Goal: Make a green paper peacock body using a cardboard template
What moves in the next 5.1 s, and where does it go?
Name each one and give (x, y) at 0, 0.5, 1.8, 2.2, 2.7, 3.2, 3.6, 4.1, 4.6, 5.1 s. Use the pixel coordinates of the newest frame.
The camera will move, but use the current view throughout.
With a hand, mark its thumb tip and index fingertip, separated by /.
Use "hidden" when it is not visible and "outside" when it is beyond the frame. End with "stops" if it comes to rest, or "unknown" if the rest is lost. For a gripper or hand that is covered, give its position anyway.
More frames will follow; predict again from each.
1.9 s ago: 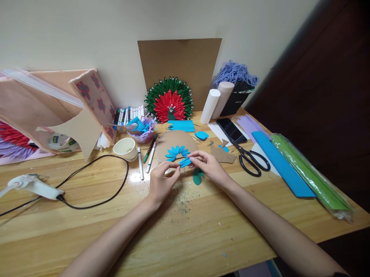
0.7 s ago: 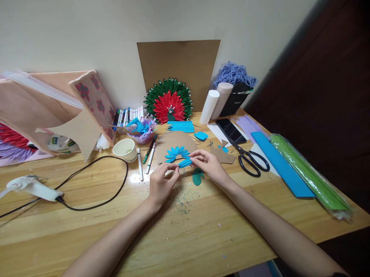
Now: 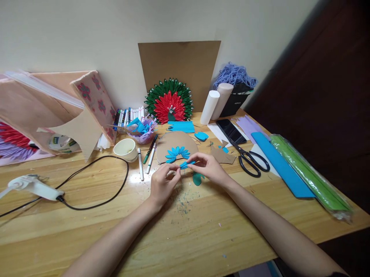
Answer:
loose blue paper petal piece: (185, 165) (187, 168) (196, 152) (196, 152) (195, 152) (195, 152) (196, 151) (194, 153) (193, 153) (190, 154)
left hand: (179, 171)/(180, 171) (182, 173)/(183, 173) (177, 168)/(178, 166) (182, 172)/(184, 164) stops
right hand: (188, 166)/(188, 163) (187, 170)/(185, 170) (197, 150)/(197, 153) (194, 151)/(193, 153) stops

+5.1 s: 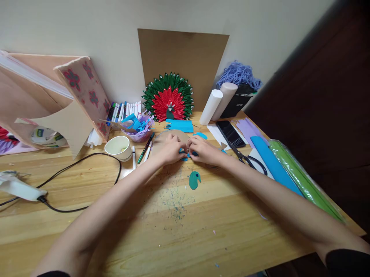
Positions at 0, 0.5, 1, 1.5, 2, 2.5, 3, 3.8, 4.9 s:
left hand: (187, 154)/(186, 152) (187, 153)/(185, 154) (186, 153)/(185, 154) (186, 153)/(185, 153) (186, 153)/(186, 153) (186, 153)/(185, 154) (175, 150)/(177, 149) (158, 165)/(155, 150) (158, 165)/(155, 153)

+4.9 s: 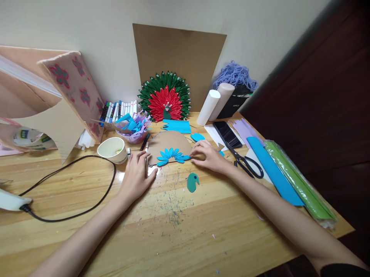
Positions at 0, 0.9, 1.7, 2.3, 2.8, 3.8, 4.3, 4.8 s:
cardboard semicircle with blue paper petals: (170, 147) (170, 147) (170, 147) (170, 147) (170, 147) (172, 154) stops
loose blue paper petal piece: (185, 158) (185, 159) (184, 161) (191, 159) (208, 149) stops
left hand: (155, 168)/(152, 155) (154, 168)/(151, 157) (151, 168)/(149, 160) (150, 168)/(151, 161) (152, 168)/(150, 157) (155, 161)/(156, 162) stops
right hand: (193, 160)/(191, 158) (191, 157)/(189, 155) (189, 157)/(188, 155) (198, 154)/(196, 153) (197, 154)/(194, 151) (185, 160)/(188, 156) stops

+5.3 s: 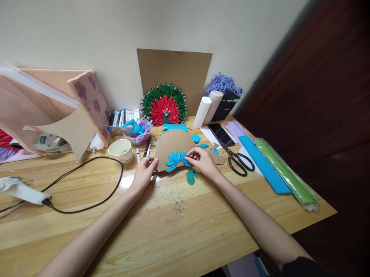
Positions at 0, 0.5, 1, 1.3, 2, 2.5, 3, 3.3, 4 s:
green paper peacock body: (191, 177) (191, 177) (191, 177) (191, 177) (191, 177) (191, 176) (185, 163) (184, 158) (184, 173)
left hand: (161, 159)/(159, 162) (162, 160)/(161, 162) (162, 160)/(161, 162) (162, 160)/(161, 162) (161, 159)/(161, 161) (155, 156)/(155, 152) (158, 164)/(159, 154) (164, 170)/(167, 172) (164, 171)/(169, 171)
right hand: (186, 157)/(187, 157) (187, 161)/(189, 161) (187, 162)/(188, 161) (187, 162)/(188, 160) (189, 155)/(190, 154) (191, 187)/(193, 171) (188, 171)/(184, 156) (188, 165)/(185, 151) (191, 167)/(188, 160)

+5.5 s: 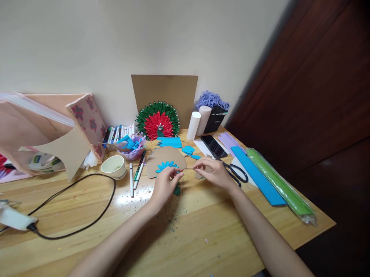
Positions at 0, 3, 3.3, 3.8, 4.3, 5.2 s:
black-handled scissors: (229, 168) hidden (162, 172) (180, 176) (164, 196) (162, 200)
tiny cardboard sliver: (187, 170) (109, 178) (149, 181) (159, 174) (155, 171) (154, 176)
left hand: (183, 173)/(183, 174) (105, 176)/(116, 180) (148, 182)/(149, 188) (161, 175)/(161, 180) (156, 169)/(157, 172) (157, 177)/(155, 180)

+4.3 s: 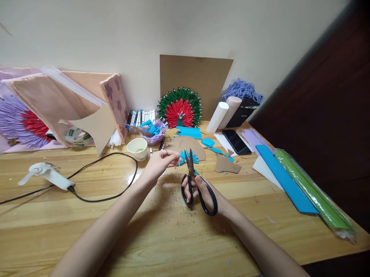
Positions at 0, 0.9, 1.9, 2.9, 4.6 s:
tiny cardboard sliver: (180, 156) (179, 161) (176, 163) (179, 160) (181, 163)
left hand: (182, 155)/(181, 158) (182, 162)/(179, 165) (178, 163)/(173, 170) (181, 159)/(178, 164) (179, 164)/(176, 168)
right hand: (195, 175)/(184, 186) (187, 182)/(184, 193) (182, 186)/(185, 192) (192, 182)/(184, 191) unknown

